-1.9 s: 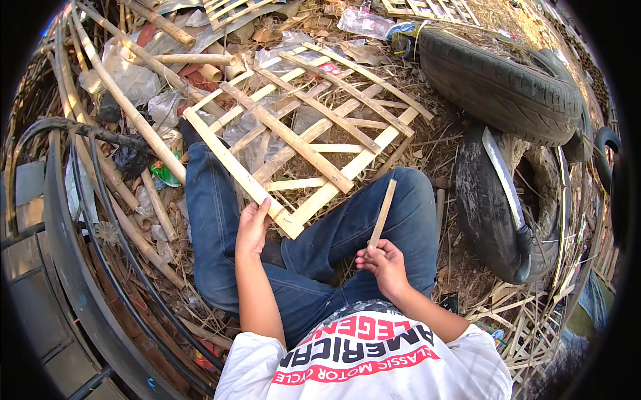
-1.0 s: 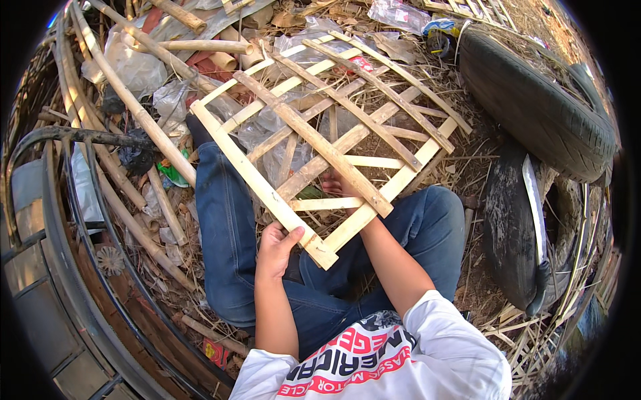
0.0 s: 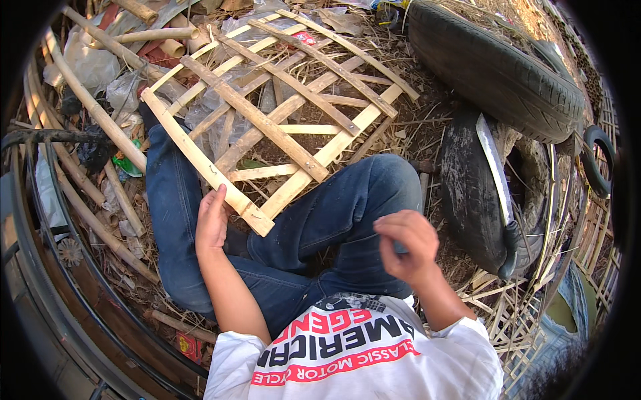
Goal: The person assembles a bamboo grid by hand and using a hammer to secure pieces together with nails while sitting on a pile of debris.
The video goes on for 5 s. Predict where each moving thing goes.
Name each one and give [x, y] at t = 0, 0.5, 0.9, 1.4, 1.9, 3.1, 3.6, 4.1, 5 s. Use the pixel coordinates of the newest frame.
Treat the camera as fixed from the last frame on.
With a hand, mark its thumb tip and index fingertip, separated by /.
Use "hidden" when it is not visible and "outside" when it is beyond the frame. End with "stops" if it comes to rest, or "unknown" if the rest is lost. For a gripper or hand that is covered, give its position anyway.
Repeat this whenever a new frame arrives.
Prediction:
bamboo lattice panel: [278, 110] [283, 97] [277, 97] [284, 100] [282, 100] [267, 106] [267, 105] [279, 102] [284, 92]
left hand: [220, 186]/[230, 188] [182, 165]/[212, 166] [181, 176]/[210, 178] [184, 180]/[212, 180] [216, 190]/[234, 190] [261, 205]/[264, 200] [258, 203]/[263, 203] [256, 194]/[265, 196] [270, 147]/[257, 150]
right hand: [384, 232]/[381, 228] [354, 200]/[346, 186] [341, 188]/[336, 181] [376, 152]/[373, 150] [390, 135]/[396, 114] [291, 107]/[293, 101] [287, 108]/[281, 110] [287, 97]/[278, 91] [305, 105]/[312, 87]

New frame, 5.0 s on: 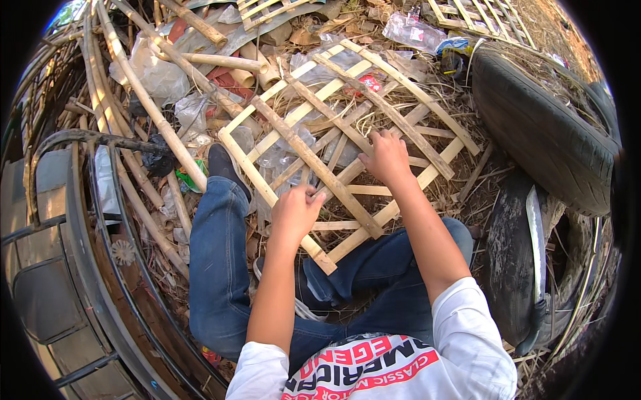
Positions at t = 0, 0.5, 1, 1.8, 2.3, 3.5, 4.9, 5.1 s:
bamboo lattice panel: [346, 142] [344, 139] [343, 142] [338, 143] stops
short bamboo strip: [338, 152] [338, 152] [340, 139] [336, 139] [333, 141] [327, 142] [315, 149] [315, 149]
left hand: [326, 197]/[313, 197] [343, 156]/[329, 158] [340, 158]/[341, 163] [350, 158]/[339, 161] [347, 157]/[338, 159] [347, 156]/[339, 158] [346, 157]/[331, 149] [336, 155]/[322, 133]
right hand: [364, 157]/[373, 139] [360, 155]/[374, 150] [364, 152]/[378, 148] [362, 156]/[375, 151] [361, 159]/[374, 154] [363, 159]/[376, 152] [362, 157]/[376, 149] [357, 153]/[366, 137]

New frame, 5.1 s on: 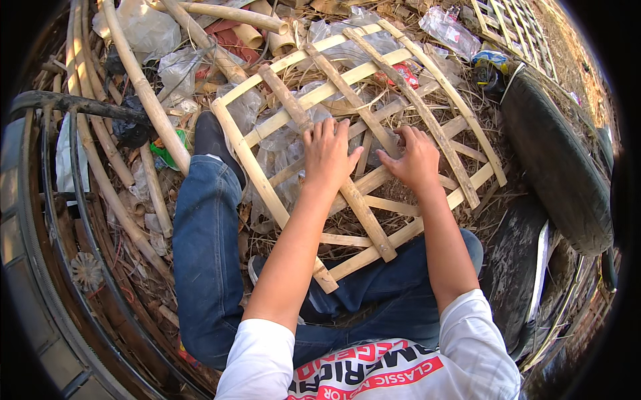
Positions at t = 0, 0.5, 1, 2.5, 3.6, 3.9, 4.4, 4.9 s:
left hand: [359, 151]/[347, 122] [369, 164]/[346, 130] [369, 160]/[354, 153] [353, 162]/[352, 161] [364, 169]/[351, 164] [365, 169]/[351, 163] [341, 166]/[327, 168] [348, 163]/[316, 163]
right hand: [384, 153]/[397, 137] [368, 139]/[373, 110] [372, 137]/[373, 113] [371, 136]/[375, 115] [373, 130]/[375, 111] stops

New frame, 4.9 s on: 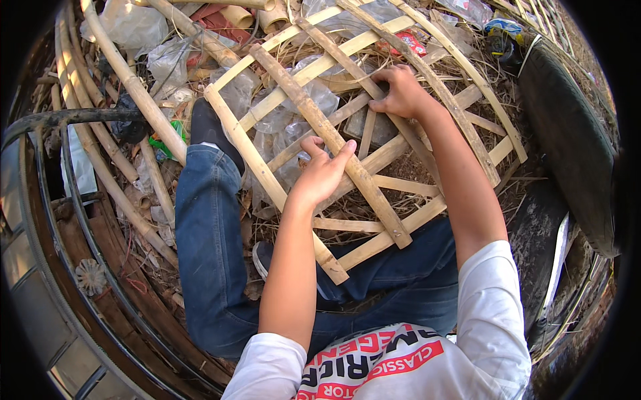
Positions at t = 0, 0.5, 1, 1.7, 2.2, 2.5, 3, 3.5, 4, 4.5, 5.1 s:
bamboo lattice panel: [366, 118] [365, 116] [365, 120] [361, 121] [363, 123] [358, 123] [357, 125] [353, 126] [352, 127] [351, 121] [345, 124]
left hand: [349, 141]/[317, 142] [344, 129]/[317, 148] [355, 136]/[319, 145] [343, 131]/[321, 145] [341, 136]/[323, 147] [339, 137]/[324, 146] [338, 141]/[329, 149] [338, 147]/[337, 156] [359, 194]/[336, 156] [357, 195]/[338, 152] [337, 195]/[337, 155]
right hand: [373, 105]/[373, 81] [373, 107]/[372, 82] [372, 107]/[372, 81] [375, 109]/[374, 84] [376, 111]/[375, 85] [376, 111]/[377, 85] [375, 112]/[375, 86] [377, 110]/[379, 85] [378, 109]/[379, 77] [385, 103]/[382, 74] [369, 151]/[356, 145]

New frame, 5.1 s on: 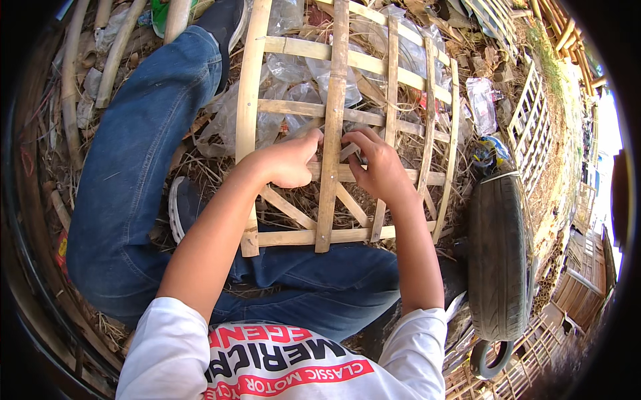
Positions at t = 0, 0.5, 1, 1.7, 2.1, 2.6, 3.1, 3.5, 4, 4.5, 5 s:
left hand: [299, 175]/[319, 140] [310, 180]/[319, 144] [317, 183]/[318, 144] [320, 188]/[318, 147] [320, 184]/[315, 149] [316, 181]/[305, 141] [309, 179]/[317, 160] [307, 164]/[304, 168] [309, 167]/[301, 169] [307, 162]/[301, 165] [327, 177]/[312, 167]
right hand: [354, 158]/[350, 145] [393, 137]/[403, 122] [376, 132]/[396, 102] [385, 131]/[408, 116] [371, 135]/[387, 131] [369, 138]/[379, 136] [370, 137]/[381, 136] stops

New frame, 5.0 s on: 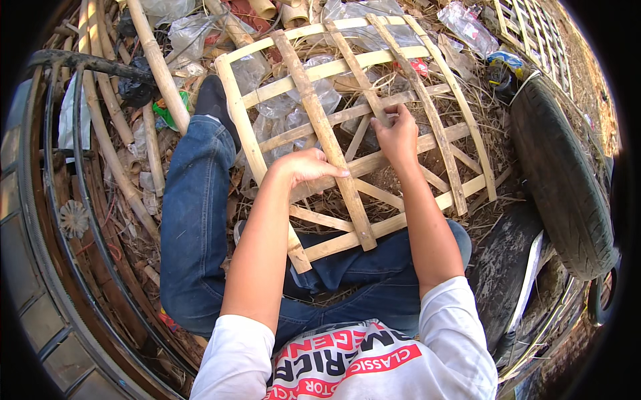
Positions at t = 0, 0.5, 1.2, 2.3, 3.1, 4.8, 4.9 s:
short bamboo strip: [358, 138] [358, 138] [358, 138] [358, 138] [366, 125] stops
left hand: [348, 175]/[341, 172] [352, 167]/[336, 170] [354, 168]/[340, 169] [355, 172]/[345, 171] [363, 144]/[355, 134] [364, 142]/[356, 140] [365, 142]/[356, 140]
right hand: [374, 120]/[387, 113] [375, 118]/[388, 111] [374, 119]/[385, 100] [373, 121]/[382, 105] stops

